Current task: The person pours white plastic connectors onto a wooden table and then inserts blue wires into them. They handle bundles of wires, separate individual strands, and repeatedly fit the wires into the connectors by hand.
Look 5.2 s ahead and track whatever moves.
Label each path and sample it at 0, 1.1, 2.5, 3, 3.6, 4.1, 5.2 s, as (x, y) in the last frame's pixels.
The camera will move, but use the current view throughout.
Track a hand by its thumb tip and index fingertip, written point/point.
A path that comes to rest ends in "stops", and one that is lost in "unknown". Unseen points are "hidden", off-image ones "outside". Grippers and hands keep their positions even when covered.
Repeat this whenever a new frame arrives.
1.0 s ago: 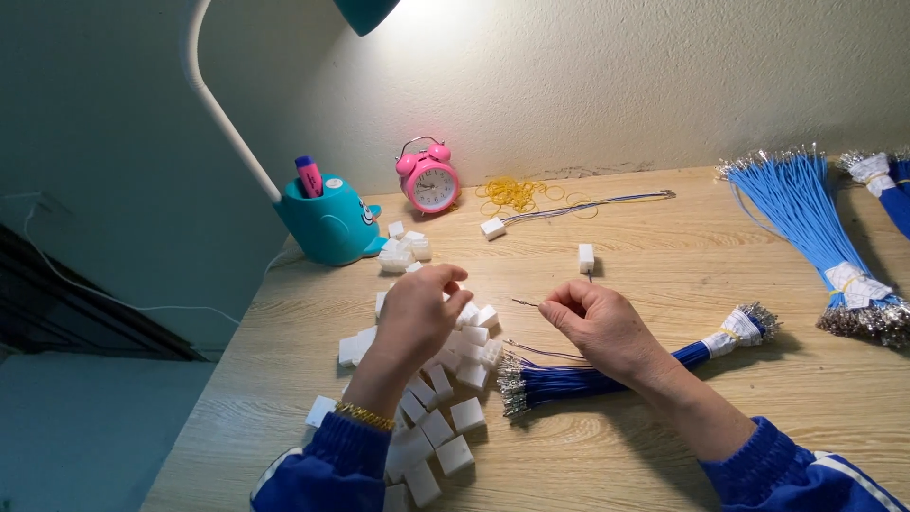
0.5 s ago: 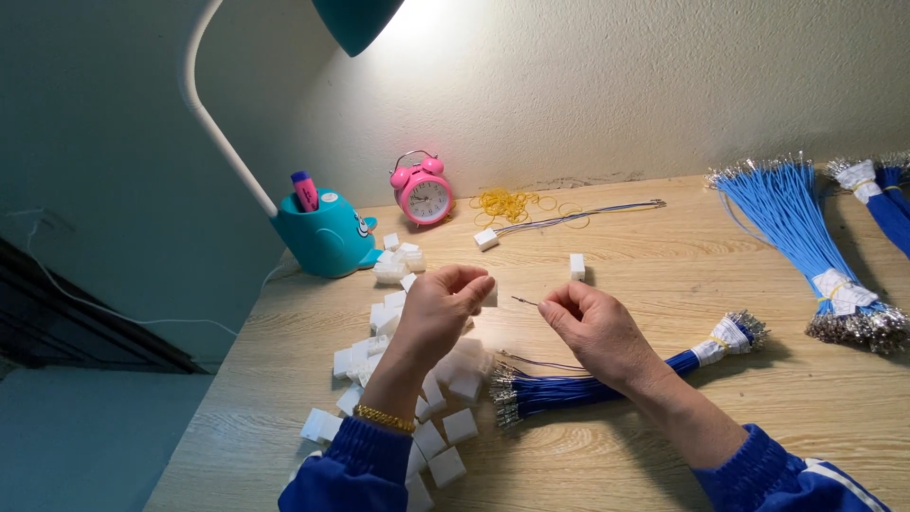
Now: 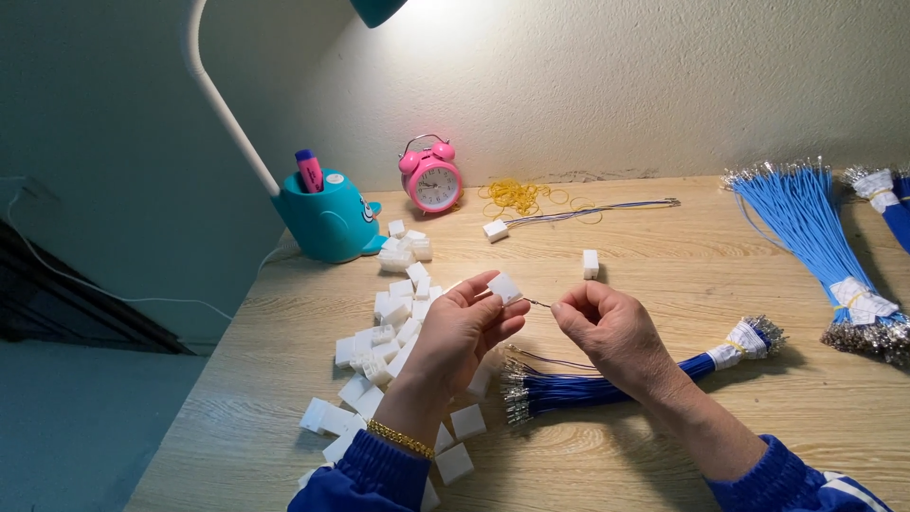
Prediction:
white plastic connector: (505, 289) (523, 307) (532, 315) (537, 318) (533, 313) (535, 314) (552, 267)
dark blue wire: (542, 304) (550, 306) (549, 312) (552, 316) (548, 311) (548, 310) (573, 286)
dark blue wire: (552, 361) (552, 361) (552, 361) (552, 361) (552, 361) (552, 361) (526, 351)
left hand: (498, 298)/(498, 277) (518, 303)/(529, 287) (525, 309)/(531, 292) (532, 312)/(536, 293) (527, 307)/(530, 288) (529, 309)/(533, 289) (494, 355)/(483, 327)
right hand: (554, 309)/(558, 314) (562, 314)/(566, 316) (557, 320)/(560, 323) (555, 319)/(555, 323) (554, 315)/(554, 320) (556, 314)/(555, 318) (539, 354)/(550, 361)

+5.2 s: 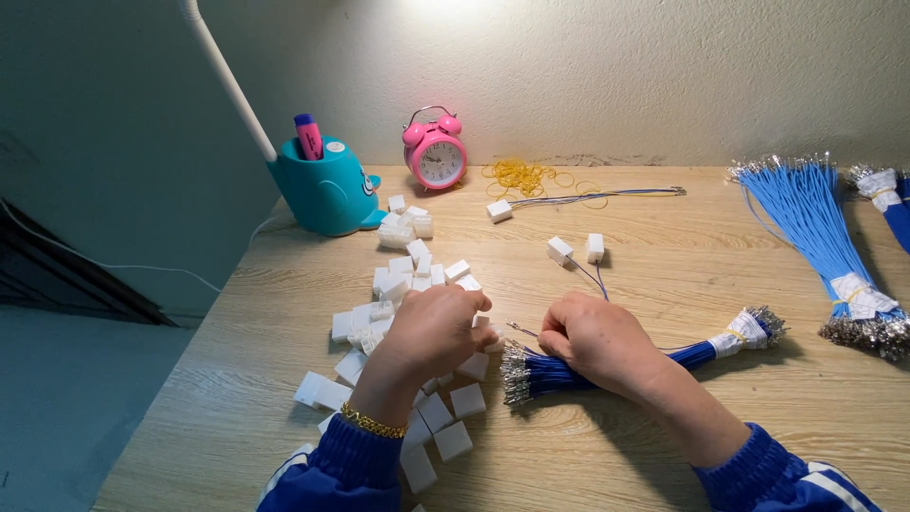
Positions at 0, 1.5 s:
dark blue wire: (529, 333) (548, 291)
left hand: (497, 335)/(486, 307) (534, 291)/(541, 274)
right hand: (541, 336)/(551, 344) (558, 288)/(556, 305)

